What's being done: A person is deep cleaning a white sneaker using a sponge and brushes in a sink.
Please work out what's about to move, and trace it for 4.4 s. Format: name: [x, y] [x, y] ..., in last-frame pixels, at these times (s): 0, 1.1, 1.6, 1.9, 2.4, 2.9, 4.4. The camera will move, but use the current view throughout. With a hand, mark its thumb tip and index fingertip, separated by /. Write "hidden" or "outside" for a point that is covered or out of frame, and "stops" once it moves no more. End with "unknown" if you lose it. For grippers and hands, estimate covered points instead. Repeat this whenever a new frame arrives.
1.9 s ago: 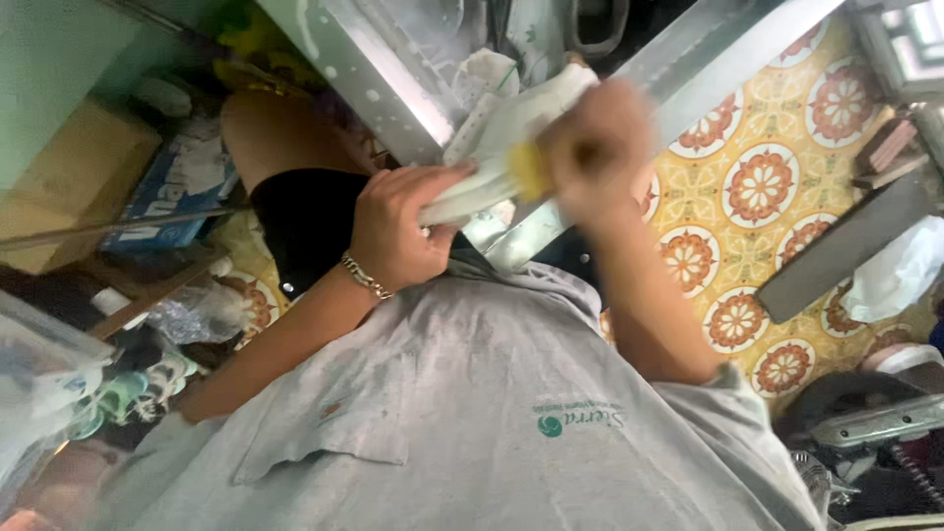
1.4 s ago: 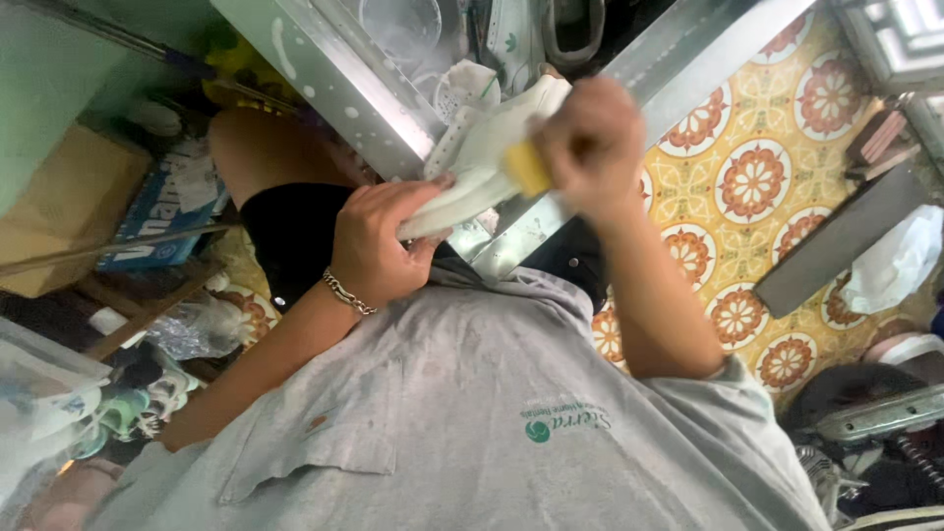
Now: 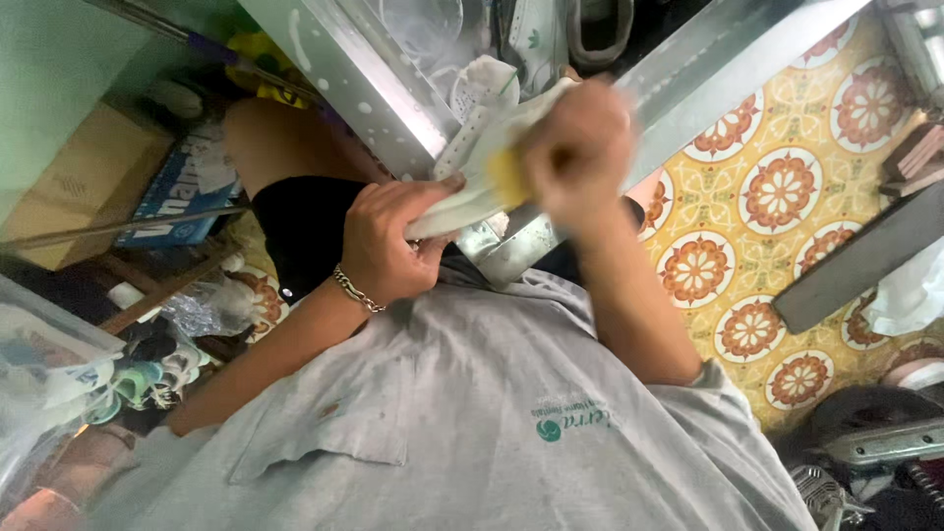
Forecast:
white leather sneaker: [479, 165] [514, 156] [497, 163] [499, 163] [532, 156] [547, 127] [508, 140]
yellow scrub brush: [509, 174] [611, 116] [544, 178] [562, 158] [748, 103] [757, 144] [701, 185]
left hand: [449, 228]/[458, 186] [453, 226]/[461, 184] [453, 229]/[459, 188] [449, 233]/[459, 186] [563, 206]/[548, 118] [637, 181]/[703, 84] [643, 190]/[667, 106]
right hand: [578, 125]/[574, 144] [641, 65]/[663, 114] [570, 111]/[588, 148] [603, 82]/[621, 122] [846, 105]/[775, 44] [720, 153]/[801, 117] [627, 222]/[682, 194]

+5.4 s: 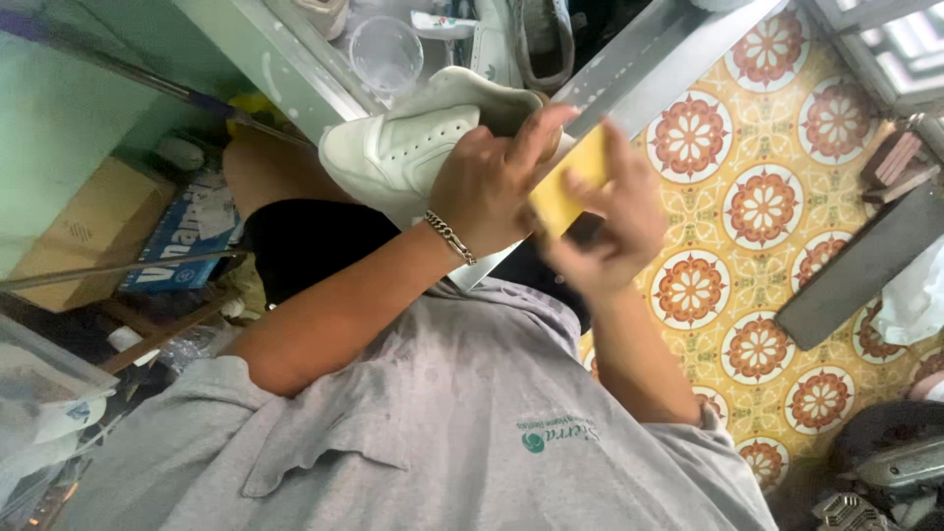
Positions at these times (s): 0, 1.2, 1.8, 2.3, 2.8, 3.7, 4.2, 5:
white leather sneaker: [438, 148] [422, 144] [483, 133] [474, 121] [472, 122] [473, 128] [460, 126] [439, 139]
yellow scrub brush: [571, 180] [576, 170] [572, 166] [533, 199] [545, 191] [527, 207] [518, 188] [494, 144]
left hand: [583, 203]/[571, 109] [531, 195]/[552, 116] [512, 191]/[502, 132] [534, 188]/[521, 156] [517, 210]/[526, 161] [507, 237]/[507, 178] [474, 202]/[473, 184] [457, 230]/[392, 161]
right hand: [562, 190]/[588, 165] [536, 212]/[572, 164] [555, 187]/[577, 161] [509, 225]/[535, 196] [531, 197]/[554, 183] [501, 224]/[527, 187] [496, 202]/[522, 170] [469, 173]/[485, 149]

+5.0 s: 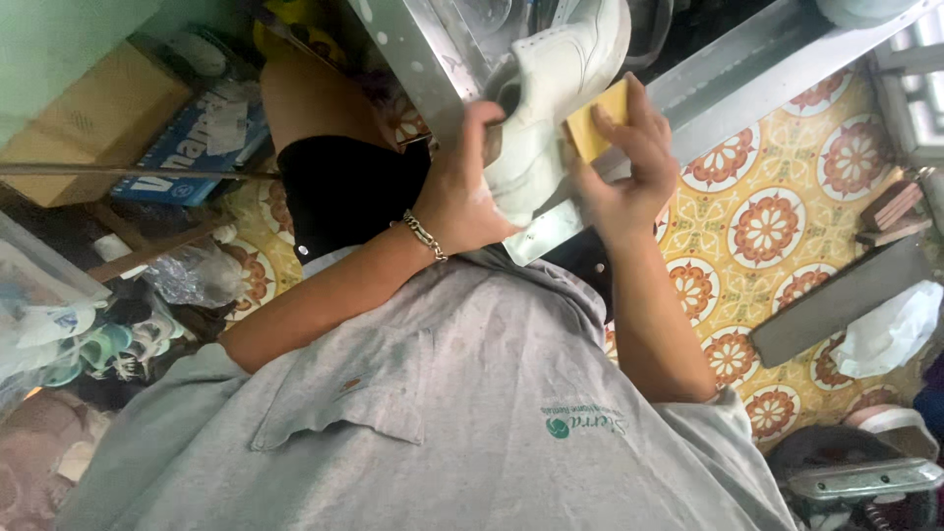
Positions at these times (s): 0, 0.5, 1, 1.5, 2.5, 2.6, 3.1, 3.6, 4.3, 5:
white leather sneaker: [546, 103] [553, 106] [557, 92] [551, 107] [553, 96] [548, 102] [543, 126] [529, 134] [523, 133] [539, 138]
yellow scrub brush: [599, 121] [573, 157] [547, 177] [592, 131] [541, 194] [590, 139] [555, 178] [586, 136] [608, 118] [640, 90]
left hand: [533, 204]/[493, 117] [541, 207]/[522, 136] [539, 206]/[521, 123] [543, 222]/[513, 126] [532, 188]/[511, 118] [527, 213]/[506, 111] [511, 222]/[513, 137] [499, 250]/[492, 145] [486, 240]/[483, 138] [501, 249]/[507, 129]
right hand: [561, 146]/[588, 125] [543, 193]/[558, 163] [543, 193]/[564, 161] [555, 165]/[588, 133] [531, 224]/[539, 194] [552, 189]/[572, 170] [534, 205]/[558, 169] [570, 153]/[591, 121] [566, 169]/[585, 129] [597, 118]/[625, 94]

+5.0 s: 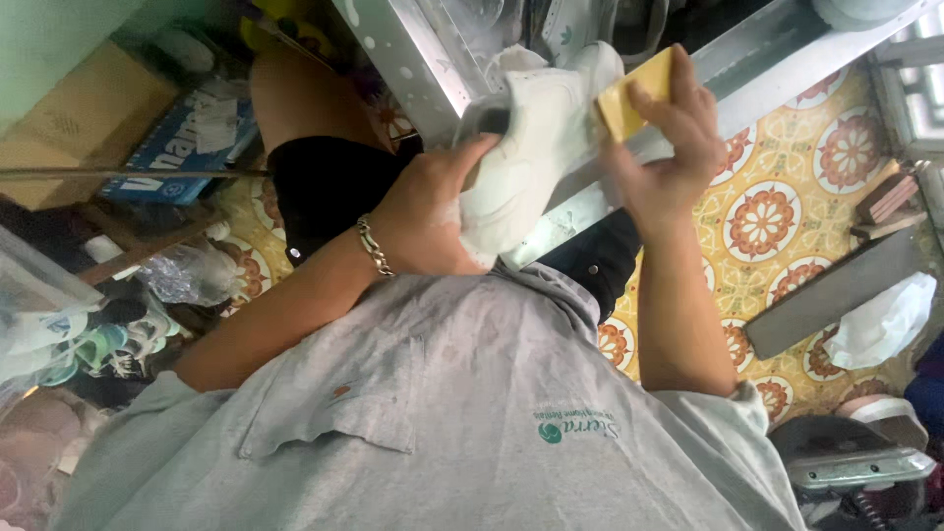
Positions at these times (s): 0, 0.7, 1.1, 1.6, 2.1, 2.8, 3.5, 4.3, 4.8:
white leather sneaker: [534, 145] [533, 162] [528, 125] [534, 162] [523, 146] [526, 147] [538, 150] [549, 148] [552, 145]
yellow scrub brush: [637, 94] [590, 108] [539, 161] [585, 111] [558, 149] [572, 133] [567, 234] [545, 269] [545, 254]
left hand: [497, 256]/[501, 136] [538, 244]/[537, 151] [540, 243]/[550, 150] [536, 247]/[539, 151] [533, 250]/[537, 169] [539, 257]/[532, 161] [517, 259]/[514, 155] [504, 265]/[516, 162] [513, 268]/[513, 166]
right hand: [593, 122]/[621, 99] [554, 146]/[580, 112] [533, 175]/[556, 155] [552, 149]/[583, 119] [524, 213]/[538, 160] [543, 165]/[572, 134] [586, 298]/[590, 204] [541, 311]/[530, 242] [552, 306]/[570, 234]

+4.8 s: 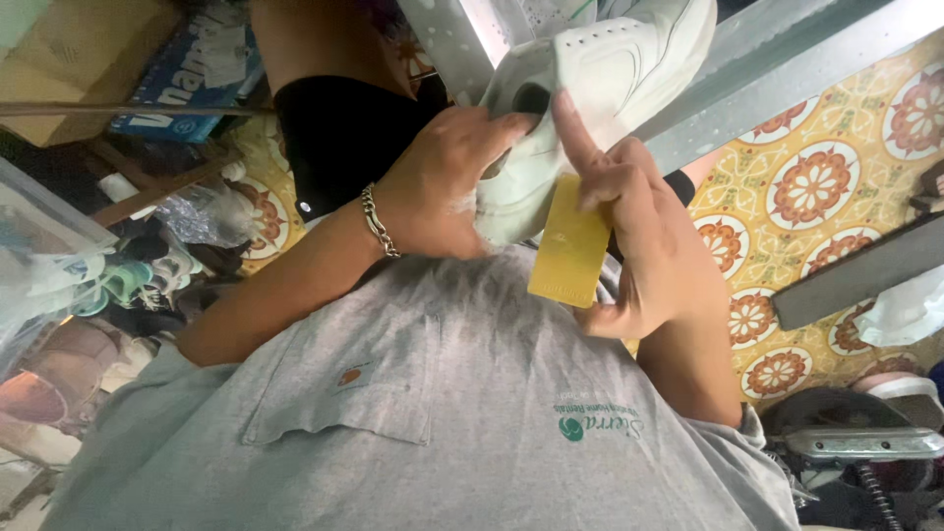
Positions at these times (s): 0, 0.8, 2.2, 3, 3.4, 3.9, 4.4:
white leather sneaker: [590, 103] [579, 105] [535, 79] [545, 77] [544, 75] [538, 64] [546, 75]
yellow scrub brush: [571, 240] [565, 246] [664, 75] [742, 5] [689, 46] outside [744, 60]
left hand: [532, 245]/[541, 127] [529, 238]/[532, 124] [466, 152]/[495, 20] [460, 153]/[508, 23] [465, 155]/[507, 24] [471, 152]/[498, 14] [454, 135]/outside
right hand: [573, 303]/[601, 217] [565, 312]/[569, 231] [637, 99]/[670, 61] [708, 36]/[736, 19] [665, 71]/[709, 32] [702, 40]/[737, 1] [768, 89]/[748, 51]

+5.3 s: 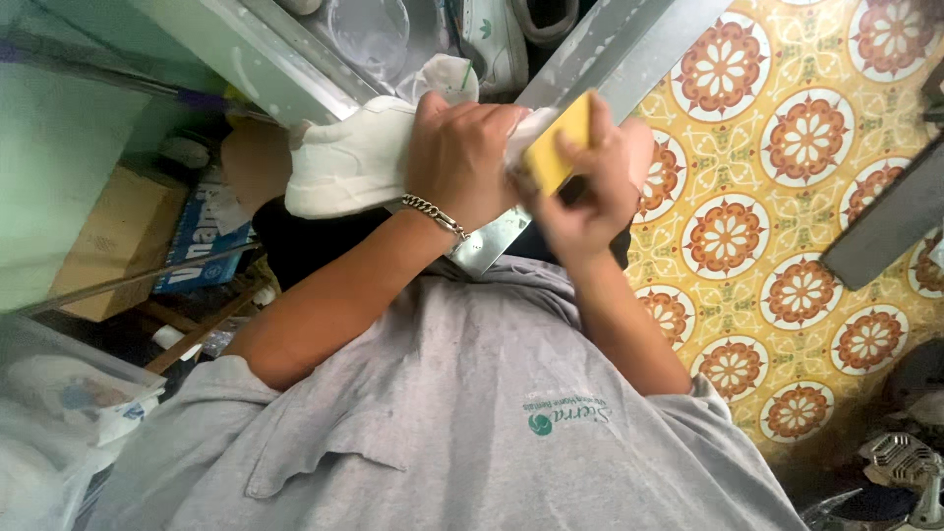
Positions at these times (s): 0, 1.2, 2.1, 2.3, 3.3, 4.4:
white leather sneaker: [398, 155] [472, 126] [425, 162] [435, 173] [373, 217] [336, 139]
yellow scrub brush: [559, 145] [594, 167] [490, 201] [552, 95] [452, 94] [452, 94]
left hand: [520, 148]/[519, 147] [556, 183]/[553, 129] [430, 249]/[388, 251] [438, 258]/[393, 255] [385, 248]/[350, 224] [265, 187]/[324, 142]
right hand: [518, 174]/[548, 146] [545, 212]/[596, 180] [449, 250]/[465, 196] [491, 161]/[512, 118] [456, 233]/[418, 142] outside

